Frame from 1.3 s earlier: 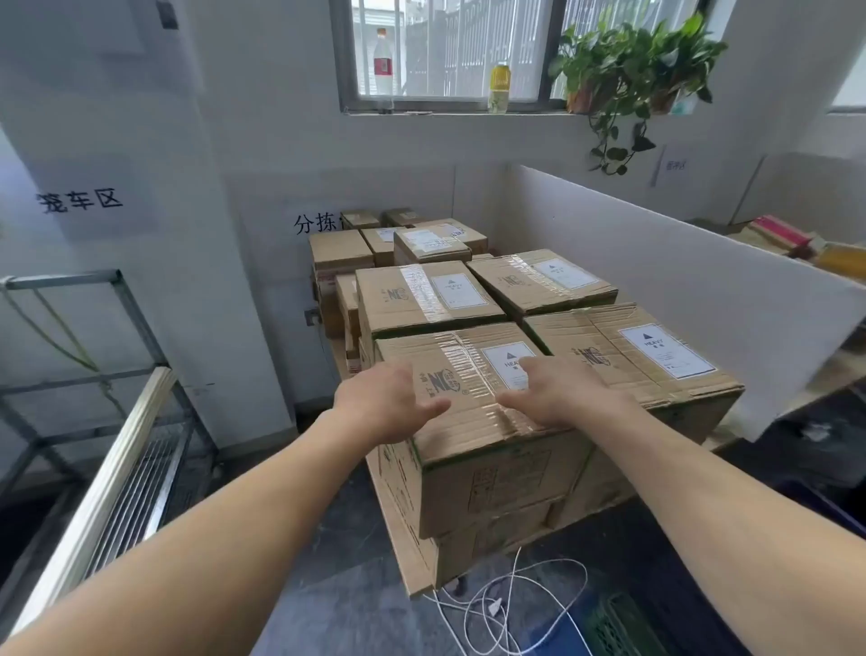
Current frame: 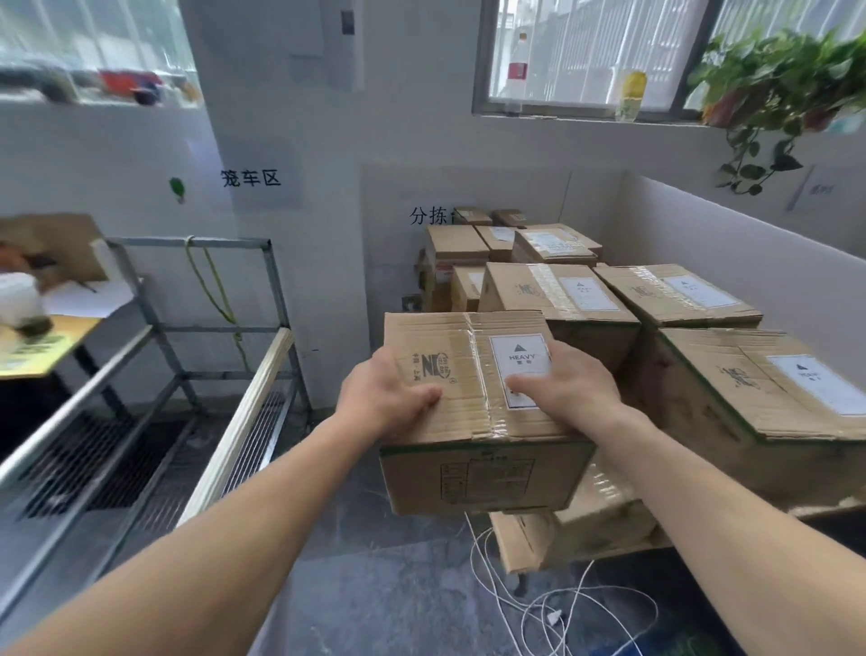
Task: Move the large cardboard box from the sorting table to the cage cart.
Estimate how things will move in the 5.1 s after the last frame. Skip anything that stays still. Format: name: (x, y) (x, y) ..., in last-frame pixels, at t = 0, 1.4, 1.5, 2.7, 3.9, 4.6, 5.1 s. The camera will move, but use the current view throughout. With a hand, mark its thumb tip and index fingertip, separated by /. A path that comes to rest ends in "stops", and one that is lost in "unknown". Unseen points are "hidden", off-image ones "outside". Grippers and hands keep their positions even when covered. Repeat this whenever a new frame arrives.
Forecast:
cardboard box with HEAVY label: (480, 406) (74, 348) (66, 356) outside outside outside outside
left hand: (439, 385)/(409, 374) (32, 362)/outside (21, 370)/outside outside outside outside (41, 450)/(4, 456)
right hand: (507, 376)/(525, 358) (102, 325)/(129, 314) (94, 332)/(121, 321) (10, 530)/(24, 506) (63, 643)/(51, 633) (30, 571)/(37, 557) (71, 436)/(91, 418)

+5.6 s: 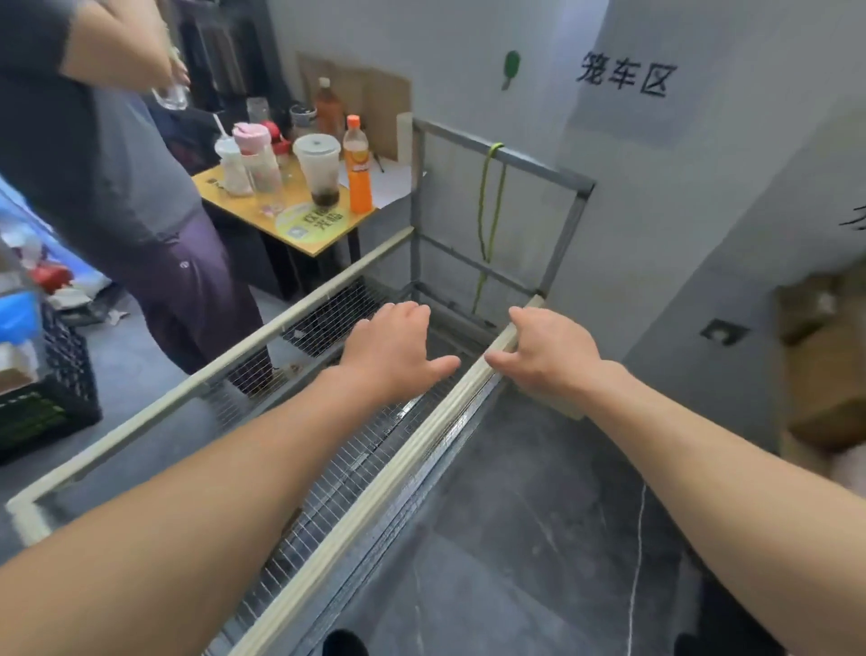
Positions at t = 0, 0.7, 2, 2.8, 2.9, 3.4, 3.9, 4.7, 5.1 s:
left hand: (458, 354)/(425, 311) (791, 405)/(735, 314) unknown
right hand: (484, 349)/(512, 336) (817, 400)/outside unknown

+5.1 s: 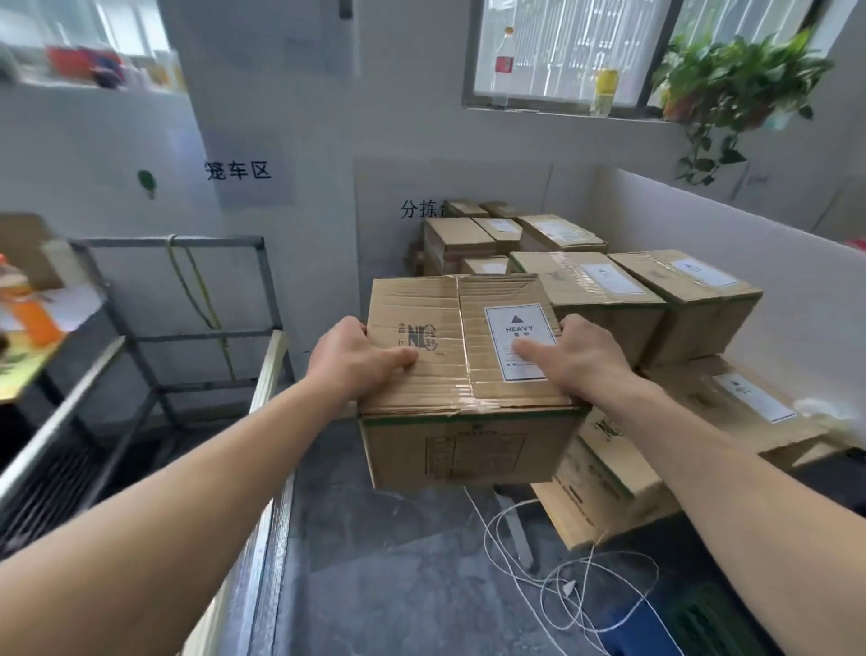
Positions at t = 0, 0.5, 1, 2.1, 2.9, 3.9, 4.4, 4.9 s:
cardboard box with HEAVY label: (470, 376) (359, 345) (310, 384) (97, 466) (111, 562) (89, 593) (62, 535) (62, 535)
left hand: (421, 349)/(379, 346) (313, 336)/(273, 342) (280, 406)/(238, 411) (84, 504)/(35, 529) (117, 615)/(90, 627) (98, 630)/(80, 644) (101, 508)/(62, 530) (156, 378)/(120, 391)
right hand: (511, 336)/(548, 338) (385, 315)/(415, 310) (337, 373)/(352, 359) (140, 449)/(144, 428) (143, 535)/(136, 519) (122, 564)/(109, 560) (118, 494)/(122, 478) (168, 370)/(182, 359)

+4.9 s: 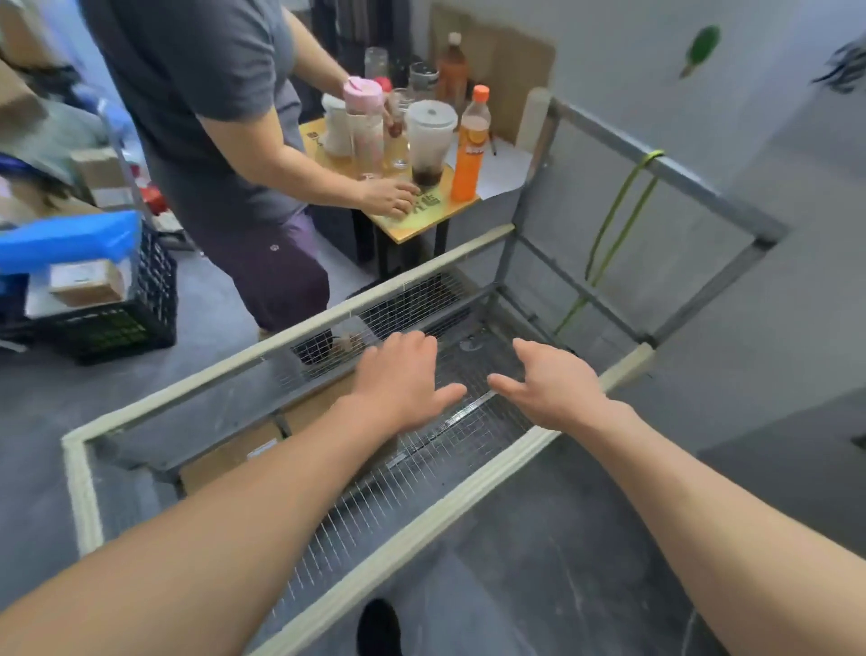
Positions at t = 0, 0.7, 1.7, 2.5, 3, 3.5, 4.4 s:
left hand: (466, 383)/(429, 358) (793, 512)/(727, 422) unknown
right hand: (488, 374)/(516, 360) (821, 511)/(855, 489) unknown

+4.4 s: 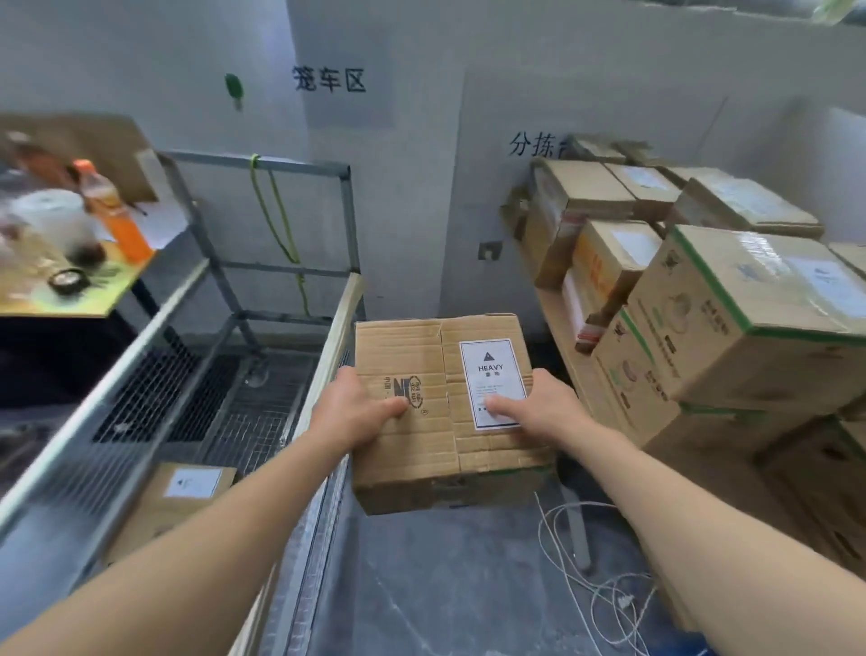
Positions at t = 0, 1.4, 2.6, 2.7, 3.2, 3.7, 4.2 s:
cardboard box with HEAVY label: (449, 410) (252, 310) (231, 415) (230, 423) (223, 434) (230, 435) (230, 435)
left hand: (406, 401)/(364, 386) (233, 323)/(189, 331) (226, 432)/(203, 441) (225, 440)/(204, 449) (220, 446)/(191, 459) (206, 399)/(183, 414) (204, 301)/(174, 310)
right hand: (483, 402)/(508, 387) (268, 289)/(276, 270) (241, 394)/(240, 380) (241, 402)/(239, 387) (234, 412)/(226, 399) (222, 375)/(214, 368) (225, 292)/(230, 280)

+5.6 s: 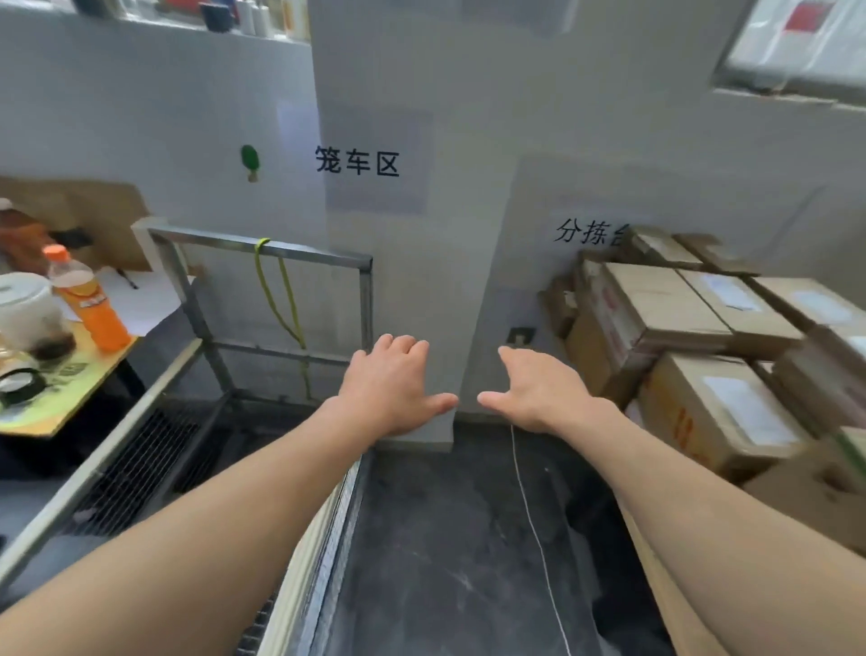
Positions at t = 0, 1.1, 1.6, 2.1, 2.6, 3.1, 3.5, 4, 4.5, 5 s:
cardboard box with HEAVY label: (819, 494) (819, 494) outside outside outside (745, 632) (482, 544) (341, 427) (272, 404) (242, 403)
left hand: (456, 392)/(421, 348) outside/(862, 503) outside outside outside/(834, 539) (670, 593)/(584, 532) (412, 550)/(347, 496) (296, 450)/(249, 438) (239, 433)/(209, 428) (213, 435)/(178, 432)
right hand: (477, 391)/(500, 359) outside outside outside outside (814, 577)/outside (536, 495)/(579, 495) (377, 397)/(403, 368) (301, 380)/(313, 366) (265, 387)/(278, 364)

